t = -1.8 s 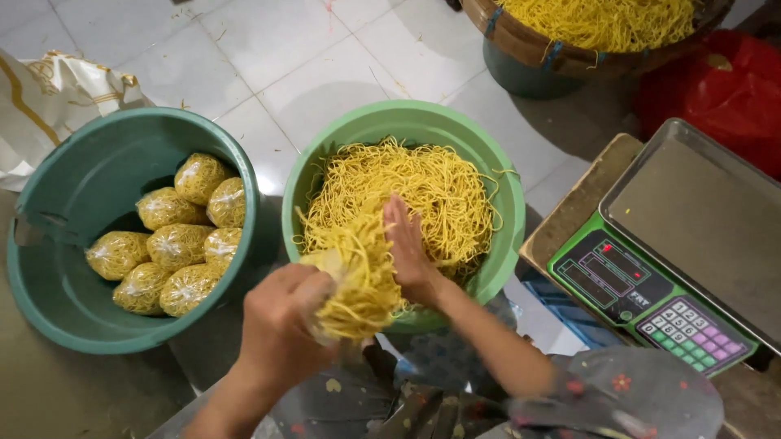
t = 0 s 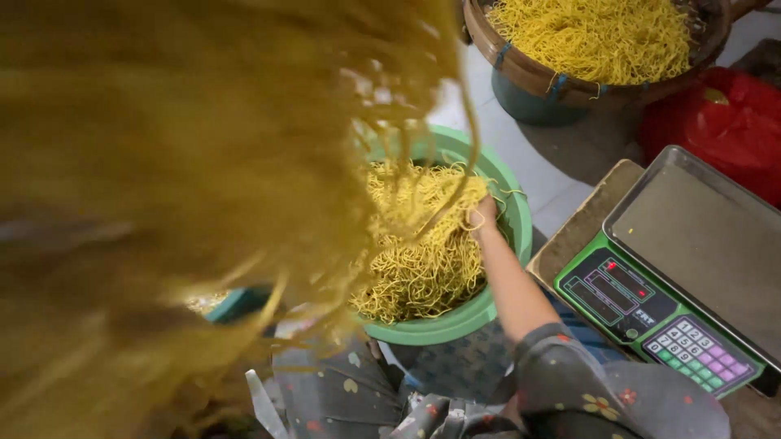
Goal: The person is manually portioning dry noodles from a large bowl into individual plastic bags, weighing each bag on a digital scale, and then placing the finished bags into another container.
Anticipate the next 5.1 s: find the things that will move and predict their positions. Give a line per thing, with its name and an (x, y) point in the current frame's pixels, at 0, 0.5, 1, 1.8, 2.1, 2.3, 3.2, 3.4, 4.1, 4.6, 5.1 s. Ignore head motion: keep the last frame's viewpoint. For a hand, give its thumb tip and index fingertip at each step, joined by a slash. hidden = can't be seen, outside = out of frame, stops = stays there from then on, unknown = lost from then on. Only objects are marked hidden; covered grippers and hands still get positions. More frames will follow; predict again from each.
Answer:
clear plastic bag of yellow noodles: hidden (408, 247) (385, 258) (376, 288) (392, 281) (390, 279) (397, 251) (398, 253) (410, 263) (403, 253) (402, 258)
right hand: (460, 219)/(470, 200) (426, 248)/(466, 146) (406, 286)/(414, 254) (406, 315)/(400, 279) (407, 322)/(417, 270) (407, 293)/(404, 302) (450, 268)/(443, 248) (430, 236)/(422, 213) (393, 259)/(393, 260) (445, 278)/(440, 239) (449, 228)/(447, 220)

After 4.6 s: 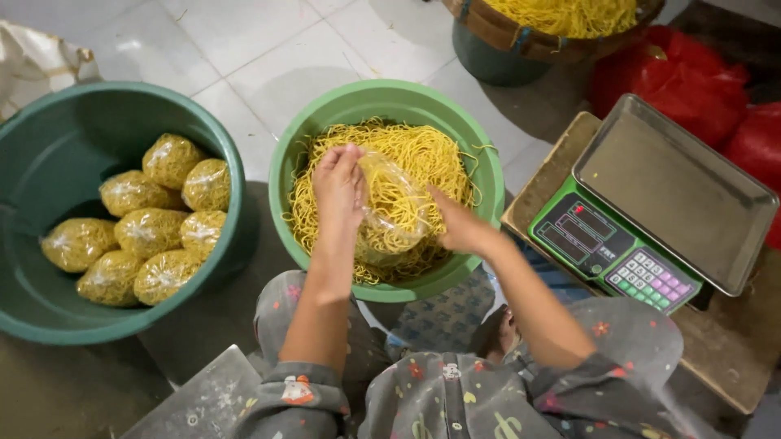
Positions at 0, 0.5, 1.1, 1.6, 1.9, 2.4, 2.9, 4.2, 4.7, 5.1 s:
clear plastic bag of yellow noodles: (390, 210) (390, 215) (395, 226) (400, 242) (391, 254) (520, 187) (707, 183) (690, 162) stops
small bunch of yellow noodles: hidden hidden hidden hidden hidden hidden hidden hidden (415, 228) (445, 114)
left hand: (349, 146)/(356, 153) (351, 147)/(357, 155) (380, 160)/(385, 166) (419, 235)/(414, 213) (381, 235)/(384, 234) (585, 110)/(598, 105) (731, 80)/(735, 85) (412, 257)/(417, 243) (414, 224)/(414, 217) (427, 95)/(437, 69)
right hand: (435, 231)/(428, 193) (441, 177)/(438, 170) (386, 211)/(383, 217) (464, 257)/(444, 239) (611, 307)/(607, 277) (655, 329)/(645, 298) (669, 341)/(659, 308) unknown

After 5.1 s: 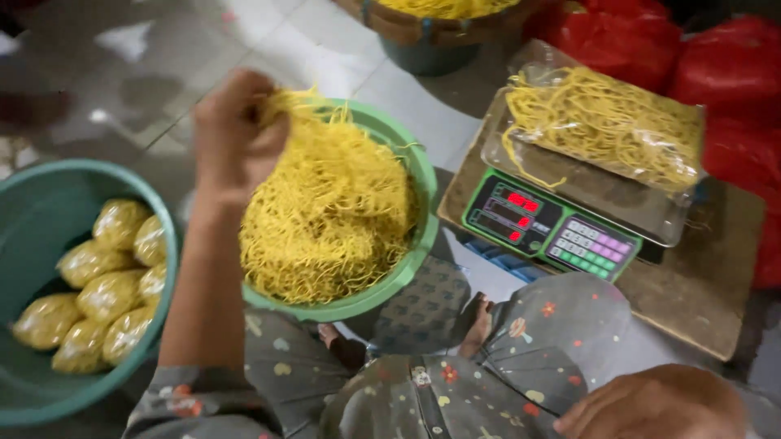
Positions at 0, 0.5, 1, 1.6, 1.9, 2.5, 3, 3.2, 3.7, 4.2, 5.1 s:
small bunch of yellow noodles: (311, 140) (323, 152) (322, 197) (334, 219) (168, 157) (441, 121) (698, 86) (612, 178) (599, 187) stops
left hand: (284, 127)/(283, 101) (299, 121)/(303, 105) (308, 170)/(313, 149) (358, 233)/(355, 199) (199, 164)/(191, 148) unknown

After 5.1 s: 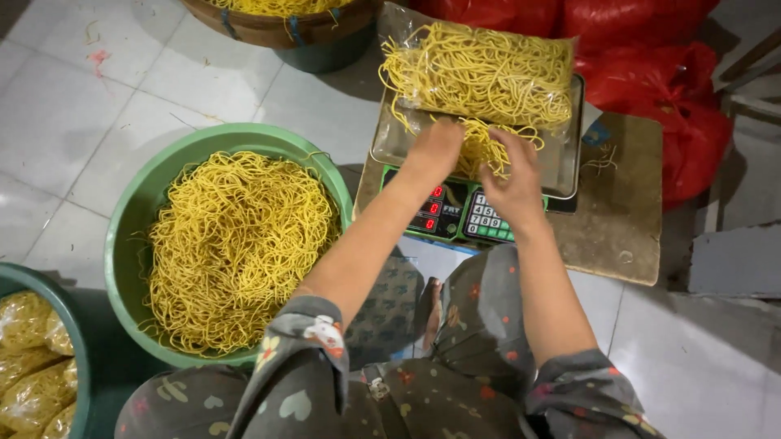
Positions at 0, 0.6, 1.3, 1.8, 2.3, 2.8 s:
small bunch of yellow noodles: (478, 149) (470, 147) (470, 147) (465, 146) (458, 148) (458, 148)
left hand: (458, 142)/(457, 138) outside/(268, 6) (401, 134)/(416, 111) (495, 70)/(488, 85) (95, 29)/(88, 30) (206, 258)/(191, 230)
right hand: (485, 159)/(494, 127) (489, 144)/(485, 128) (497, 117)/(499, 106) (468, 122)/(492, 76) (470, 117)/(467, 104) (496, 150)/(484, 133)

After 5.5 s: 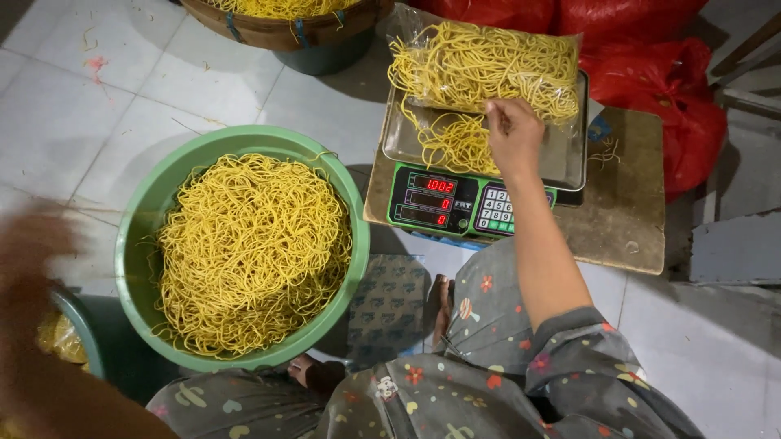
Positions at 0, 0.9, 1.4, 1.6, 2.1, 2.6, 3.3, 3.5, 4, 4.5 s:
small bunch of yellow noodles: (464, 144) (464, 144) (464, 144) (464, 144) (484, 144) (462, 144) (462, 144) (462, 144) (456, 134) (425, 125)
right hand: (489, 107)/(486, 104) (499, 139)/(492, 130) (502, 139)/(492, 129) (511, 138)/(502, 129) (513, 132)/(505, 115) (479, 133)/(477, 113) (477, 136)/(476, 123) (492, 134)/(490, 120) (451, 127)/(497, 117) (430, 128)/(432, 117)

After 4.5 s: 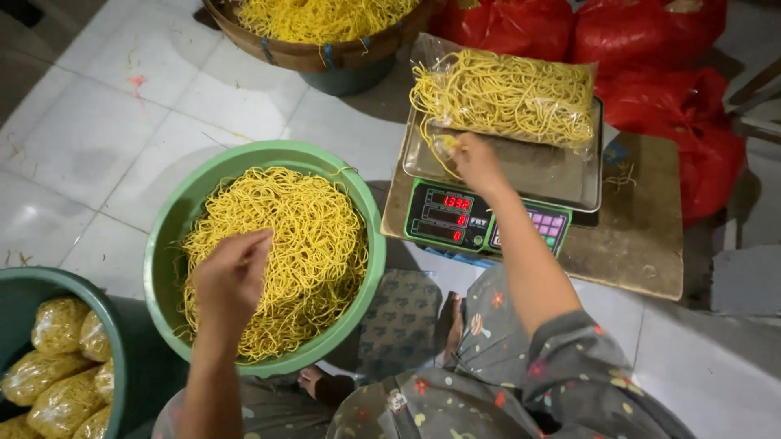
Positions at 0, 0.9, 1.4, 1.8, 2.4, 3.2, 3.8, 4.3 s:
clear plastic bag of yellow noodles: (506, 95) (534, 98) (404, 164) (312, 249) (320, 252) (308, 261) (309, 259) (331, 258)
small bunch of yellow noodles: (449, 149) (547, 122) (492, 154) (319, 179) hidden hidden hidden hidden
left hand: (260, 239)/(261, 229) (479, 48)/(482, 37) (408, 55)/(403, 60) (276, 184)/(287, 191) (270, 222)/(276, 227) (273, 218)/(275, 224) (275, 224)/(278, 228) (292, 238)/(297, 240)
right hand: (452, 152)/(454, 142) (554, 102)/(548, 102) (495, 130)/(483, 121) (353, 119)/(345, 130) (300, 279)/(298, 272) (321, 270)/(321, 224) (310, 288)/(310, 283) (300, 286)/(310, 285)

